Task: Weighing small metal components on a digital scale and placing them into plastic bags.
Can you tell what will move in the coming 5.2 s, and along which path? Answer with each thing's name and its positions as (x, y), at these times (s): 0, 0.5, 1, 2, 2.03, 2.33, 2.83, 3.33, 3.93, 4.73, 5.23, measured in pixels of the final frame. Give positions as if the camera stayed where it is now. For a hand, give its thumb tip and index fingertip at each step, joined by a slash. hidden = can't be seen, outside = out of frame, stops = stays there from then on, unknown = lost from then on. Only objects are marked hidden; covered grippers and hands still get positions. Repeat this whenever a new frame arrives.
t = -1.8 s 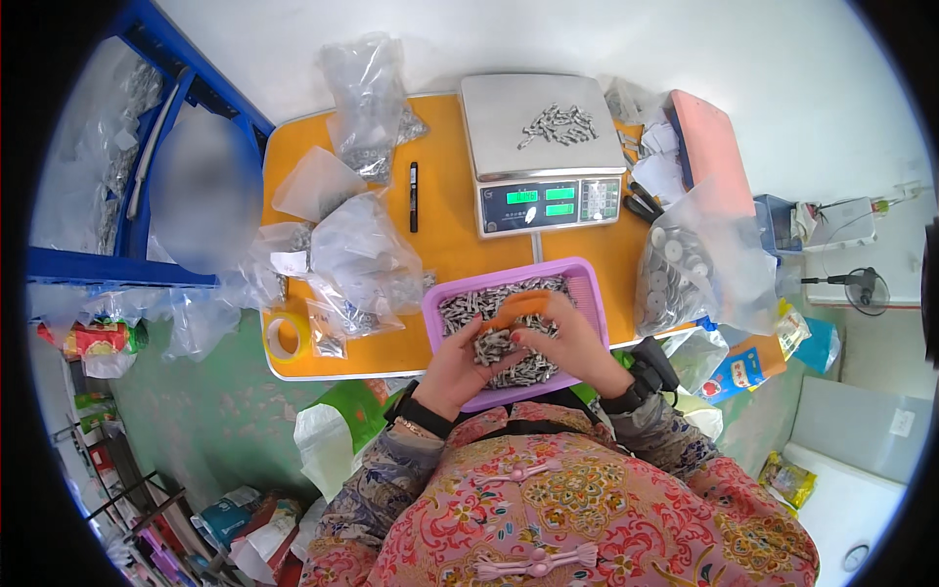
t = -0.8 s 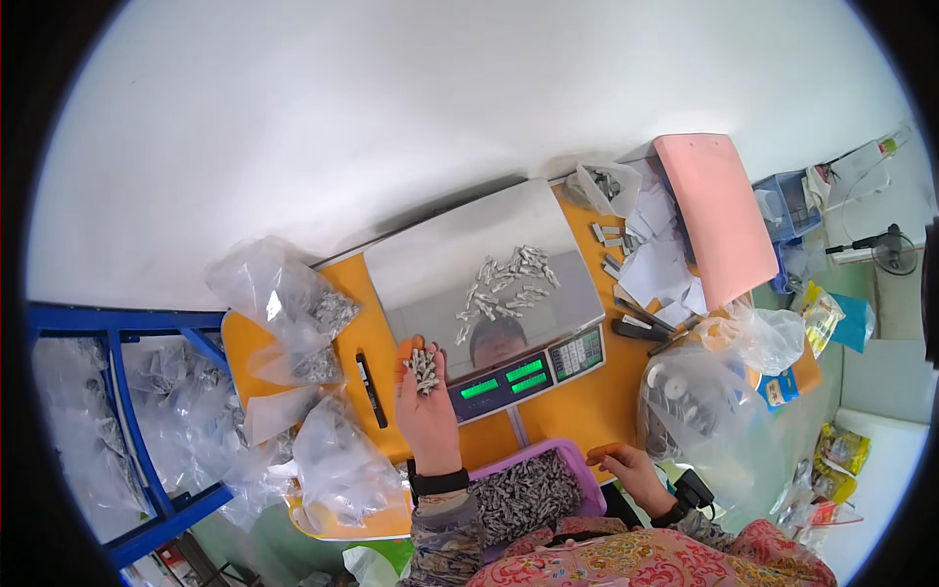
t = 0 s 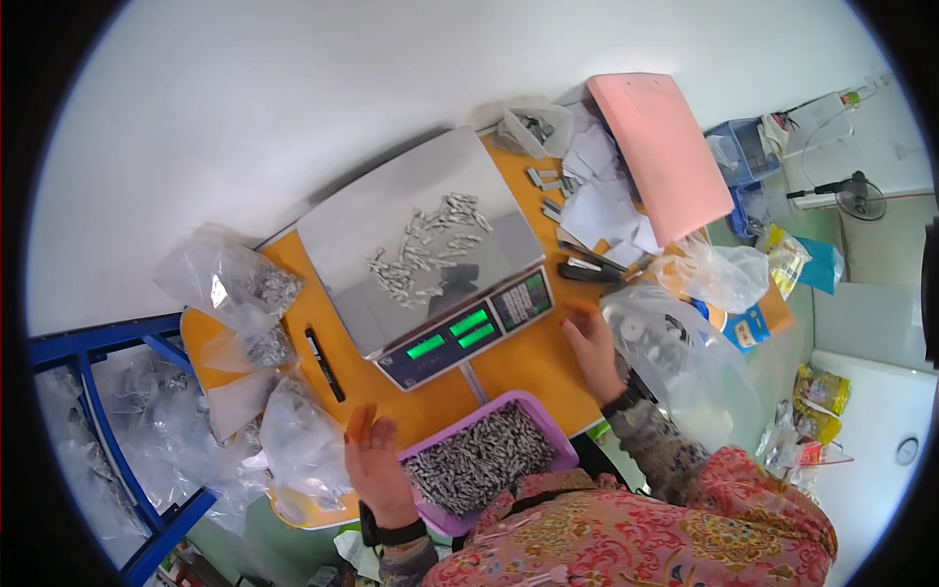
left hand: (347, 443)/(357, 410) (420, 489)/(406, 481) (420, 486)/(409, 483) (421, 485)/(407, 480) (421, 485)/(407, 480) (422, 486)/(406, 477) (420, 485)/(406, 479) (421, 486)/(403, 475) (424, 476)/(406, 469) stops
right hand: (563, 327)/(568, 308) (535, 293)/(540, 276) (531, 291)/(538, 273) (518, 301)/(534, 277) (517, 302)/(533, 277) (516, 305)/(542, 277) (544, 295)/(542, 280) (543, 288)/(543, 273) (554, 354)/(554, 336) (555, 385)/(546, 373) (552, 369)/(544, 357)

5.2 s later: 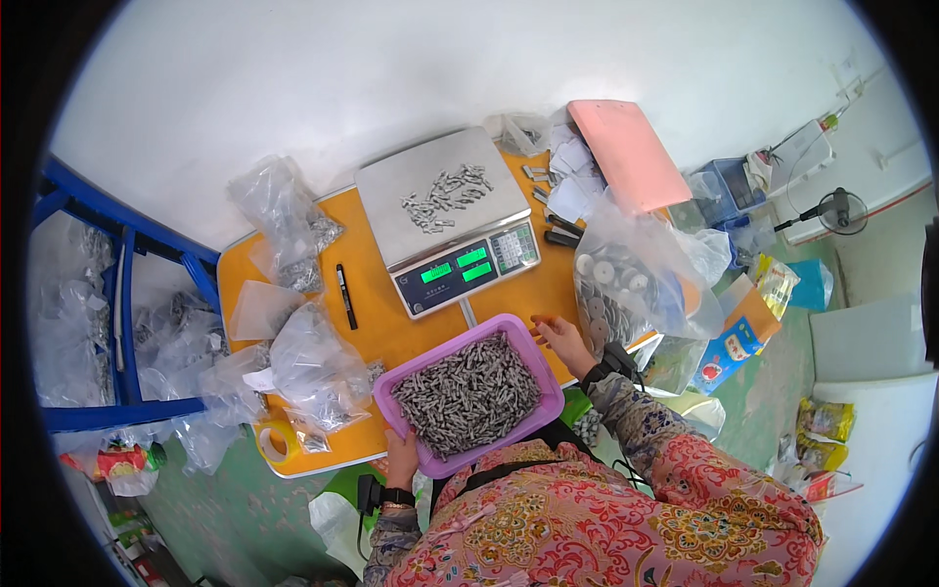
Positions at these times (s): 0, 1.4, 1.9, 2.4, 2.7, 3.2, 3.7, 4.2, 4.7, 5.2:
right hand: (539, 323)/(533, 317) (535, 334)/(528, 342) (535, 335)/(529, 338) (536, 334)/(534, 328) (537, 334)/(534, 328) (543, 329)/(541, 321) (543, 274)/(542, 265) (538, 253)/(538, 251) (527, 237)/(527, 239) (529, 236)/(535, 239)

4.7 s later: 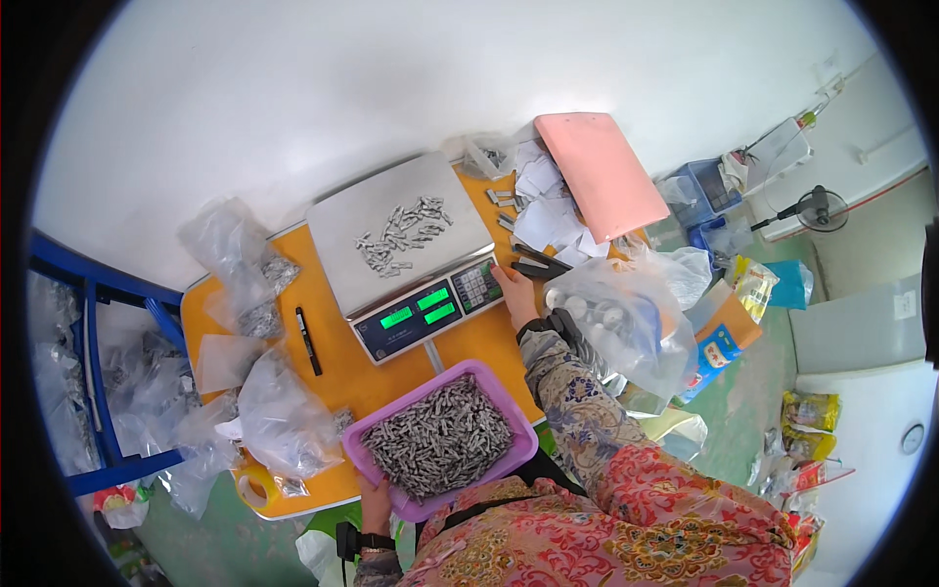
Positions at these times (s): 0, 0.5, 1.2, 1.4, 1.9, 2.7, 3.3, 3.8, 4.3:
right hand: (493, 267)/(493, 267) (495, 266)/(502, 267) (479, 401)/(484, 366) (478, 402)/(484, 366) (479, 401)/(484, 365) (480, 401)/(486, 365) (504, 297)/(521, 278) (486, 289)/(496, 280) (480, 296)/(492, 286)

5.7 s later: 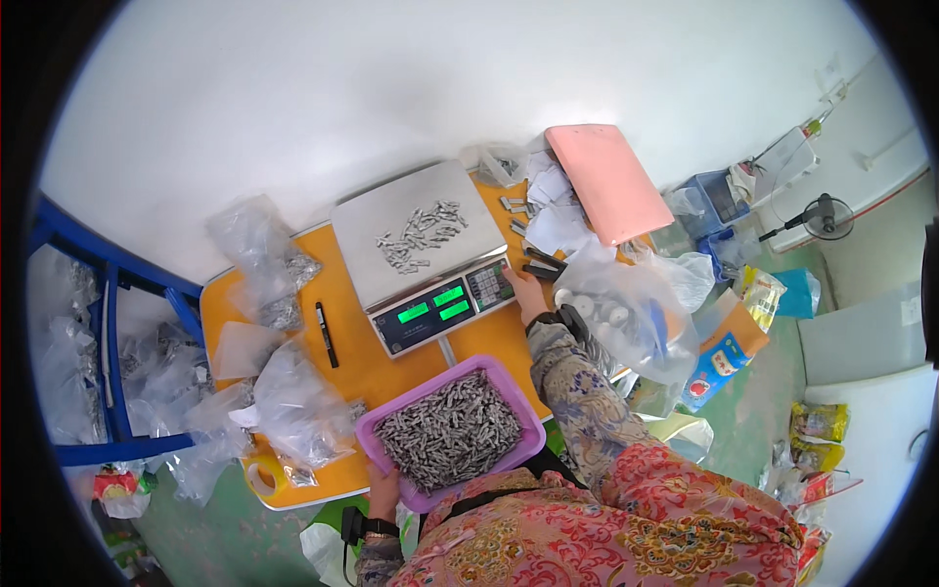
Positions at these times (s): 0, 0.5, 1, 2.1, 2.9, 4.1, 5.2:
handful of small metal components: (420, 236) (420, 236) (420, 236) (420, 236) (420, 236) (367, 273) (335, 371)
left hand: (397, 466)/(382, 449) (398, 461)/(384, 448) (400, 460)/(385, 441) (401, 458)/(389, 447) (347, 455)/(345, 442) (322, 285)/(334, 263) (323, 366)/(333, 338)
right hand: (506, 269)/(511, 272) (468, 436)/(459, 402) (461, 442)/(452, 407) unknown

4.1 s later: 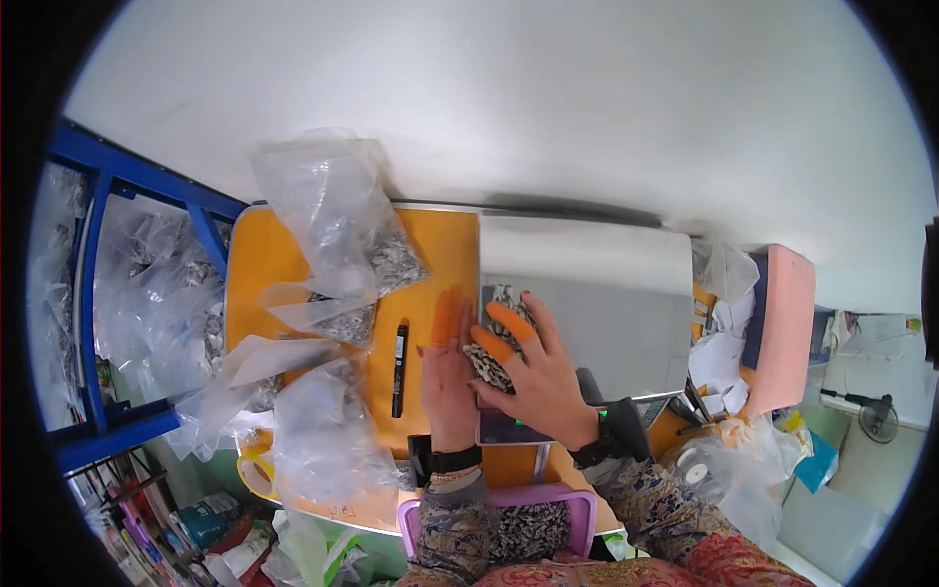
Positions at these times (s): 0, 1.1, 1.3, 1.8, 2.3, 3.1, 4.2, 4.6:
handful of small metal components: (496, 340) (399, 461) (398, 504) (419, 551) outside outside outside outside
clear plastic bag of metal parts: (329, 433) (329, 433) (329, 433) (329, 433) (307, 427) (290, 401) (344, 399) (330, 390)
left hand: (424, 344)/(450, 300) (381, 427)/(407, 395) (384, 469)/(409, 437) (401, 526)/(410, 521) (369, 560)/(373, 554) (367, 564)/(371, 560) (359, 570)/(362, 570) (365, 571)/(374, 568)
right hand: (480, 385)/(477, 337) (384, 454)/(372, 442) (379, 498)/(367, 486) (437, 494)/(431, 479) (354, 432)/(351, 420) (325, 405)/(325, 397) (449, 383)/(466, 371) (334, 433)/(359, 430)

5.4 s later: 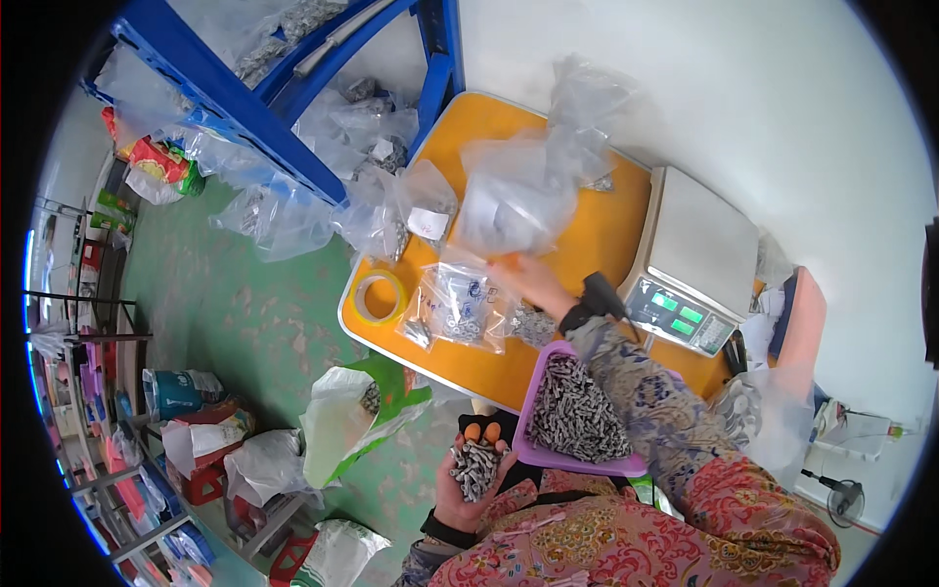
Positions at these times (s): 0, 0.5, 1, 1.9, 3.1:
handful of small metal components: (474, 467) (471, 468) (472, 463) (538, 378) (683, 243)
clear plastic bag of metal parts: (514, 198) (484, 183) (502, 177) (466, 277) (466, 277)
left hand: (455, 438)/(470, 431) (451, 442)/(464, 431) (457, 436)/(470, 426) (535, 345)/(551, 330) (680, 240)/(666, 228)
right hand: (491, 268)/(504, 269) (479, 220)/(473, 209) (519, 226)/(513, 186) (669, 354)/(678, 337) (690, 239)/(682, 227)

